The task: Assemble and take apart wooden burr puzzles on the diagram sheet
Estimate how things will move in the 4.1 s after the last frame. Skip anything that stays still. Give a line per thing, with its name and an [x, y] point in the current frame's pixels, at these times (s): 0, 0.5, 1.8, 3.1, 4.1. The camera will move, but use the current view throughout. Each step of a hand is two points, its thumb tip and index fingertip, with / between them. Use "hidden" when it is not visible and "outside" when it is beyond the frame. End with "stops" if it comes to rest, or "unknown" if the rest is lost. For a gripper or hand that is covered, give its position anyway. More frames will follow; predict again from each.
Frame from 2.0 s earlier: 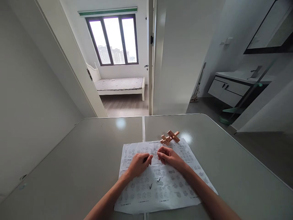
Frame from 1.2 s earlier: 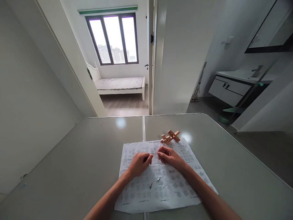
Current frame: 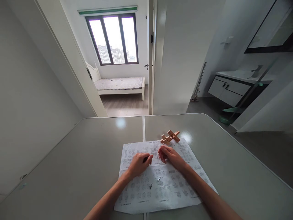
flat brown notched wooden piece: [174, 136] [173, 135] [162, 139] [153, 150] [152, 155]
flat brown slotted wooden piece: [175, 135] [175, 135] [161, 141] [155, 151] [154, 157]
left hand: [152, 156]/[150, 166] [153, 156]/[150, 166] [150, 153]/[150, 153] [154, 162]/[153, 157] [156, 170]/[153, 147]
right hand: [162, 146]/[159, 154] [178, 135]/[172, 143] [161, 148]/[159, 153] [158, 152]/[158, 158] [158, 155]/[158, 160]

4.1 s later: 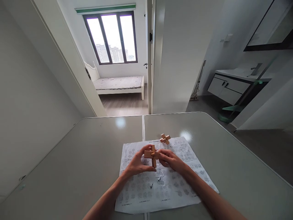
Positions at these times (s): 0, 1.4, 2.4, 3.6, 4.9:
flat brown notched wooden piece: [152, 155] [151, 161] [154, 160] [151, 153] [152, 155]
flat brown notched wooden piece: [154, 154] [156, 161] [158, 163] [152, 151] hidden
right hand: [158, 154]/[158, 160] [158, 158]/[159, 163] [161, 165]/[153, 151] [160, 150]/[156, 153] [159, 151]/[161, 155]

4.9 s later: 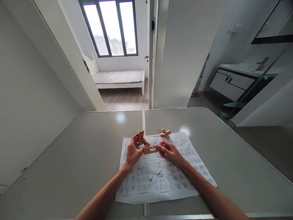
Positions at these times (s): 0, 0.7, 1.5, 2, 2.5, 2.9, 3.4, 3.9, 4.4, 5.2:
flat brown notched wooden piece: [152, 149] [153, 152] hidden hidden [148, 158] stops
flat brown slotted wooden piece: hidden [145, 140] [148, 141] [153, 147] [153, 150] [152, 151] [151, 151] [150, 151] stops
flat brown notched wooden piece: hidden [148, 145] [150, 147] [151, 146] [151, 147] [150, 149] [150, 149] [149, 150] [149, 150] [152, 151]
right hand: [159, 146]/[160, 150] [154, 150]/[154, 152] [155, 150]/[155, 151] [152, 153]/[154, 156] [153, 153]/[153, 157] [152, 154]/[152, 157] [152, 156]/[153, 158] [151, 156]/[156, 159] [151, 155]/[157, 159] [152, 153]/[153, 155]

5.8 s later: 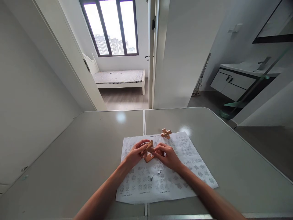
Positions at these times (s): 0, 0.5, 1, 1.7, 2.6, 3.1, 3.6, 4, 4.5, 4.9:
flat brown notched wooden piece: [150, 158] [150, 158] [154, 154] [155, 153] [154, 153] [155, 152] [153, 149] [147, 142] [149, 143] [149, 143]
flat brown slotted wooden piece: [147, 147] [143, 140] [147, 142] [153, 146] [150, 142] hidden hidden hidden [145, 140] [145, 140]
flat brown notched wooden piece: [152, 150] [154, 149] [159, 142] [159, 142] [158, 142] [158, 142] [157, 142] [154, 146] [159, 150] [154, 148]
left hand: [147, 145]/[150, 142] [142, 139]/[145, 137] [152, 147]/[156, 148] [153, 149]/[155, 149] [155, 158]/[156, 145] [155, 157]/[155, 141] [153, 152]/[154, 144] [147, 146]/[148, 138] [156, 154]/[156, 148] [155, 152]/[153, 150]
right hand: [153, 153]/[153, 154] [154, 150]/[156, 154] [159, 143]/[159, 148] [159, 143]/[159, 148] [159, 143]/[159, 149] [159, 143]/[159, 148] [158, 144]/[159, 149] [156, 147]/[158, 153] [155, 148]/[156, 152] [157, 146]/[155, 146]

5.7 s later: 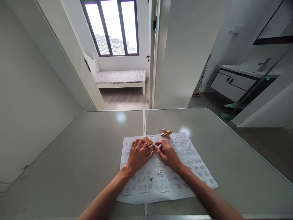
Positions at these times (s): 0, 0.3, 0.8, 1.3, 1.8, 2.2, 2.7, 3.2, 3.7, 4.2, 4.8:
small light wooden burr puzzle: [166, 133] [166, 133] [166, 133] [166, 133] [166, 133] [166, 133] [166, 133] [164, 133] [156, 139] [152, 148] [154, 155]
flat brown notched wooden piece: [149, 143] [149, 143] hidden hidden hidden [133, 141] stops
flat brown slotted wooden piece: [145, 139] [145, 139] [139, 140] [133, 141] [126, 142] [129, 139] stops
flat brown notched wooden piece: [152, 147] [152, 148] hidden hidden hidden [136, 144] stops
left hand: [152, 150]/[150, 149] [152, 150]/[149, 148] [150, 148]/[151, 140] [142, 143]/[142, 137] [142, 143]/[143, 136] [154, 154]/[160, 150] [153, 154]/[159, 153] [153, 154]/[158, 154] [153, 151]/[153, 150] [157, 157]/[154, 142] [158, 168]/[158, 147]
right hand: [156, 147]/[155, 146] [156, 148]/[155, 147] [156, 148]/[155, 147] [156, 148]/[155, 147] [156, 147]/[155, 148] [158, 145]/[158, 139] [161, 142]/[164, 132] [161, 142]/[162, 135] [159, 144]/[160, 144] [157, 150]/[158, 150] [155, 158]/[152, 157]

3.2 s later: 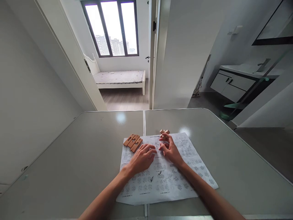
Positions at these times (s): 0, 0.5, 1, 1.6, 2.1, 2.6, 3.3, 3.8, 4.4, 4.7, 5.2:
small light wooden burr puzzle: [164, 134] [156, 140] [152, 149] [154, 155] [154, 153] [154, 151] [152, 151] [156, 154] [157, 148] stops
left hand: [153, 154]/[158, 155] [153, 152]/[153, 150] [157, 158]/[154, 142] [158, 169]/[158, 148] [160, 165]/[157, 146] [160, 163]/[156, 145] [159, 160]/[155, 144] [162, 166]/[159, 145] [154, 156]/[157, 143] [154, 150]/[154, 147] [153, 150]/[154, 147]
right hand: [161, 142]/[162, 135] [159, 144]/[160, 145] [157, 151]/[158, 151] [155, 159]/[152, 158] [155, 154]/[157, 153] [155, 154]/[157, 151] [157, 153]/[155, 149] [160, 153]/[151, 146] [155, 156]/[158, 143] [153, 158]/[156, 145] [153, 158]/[156, 145]

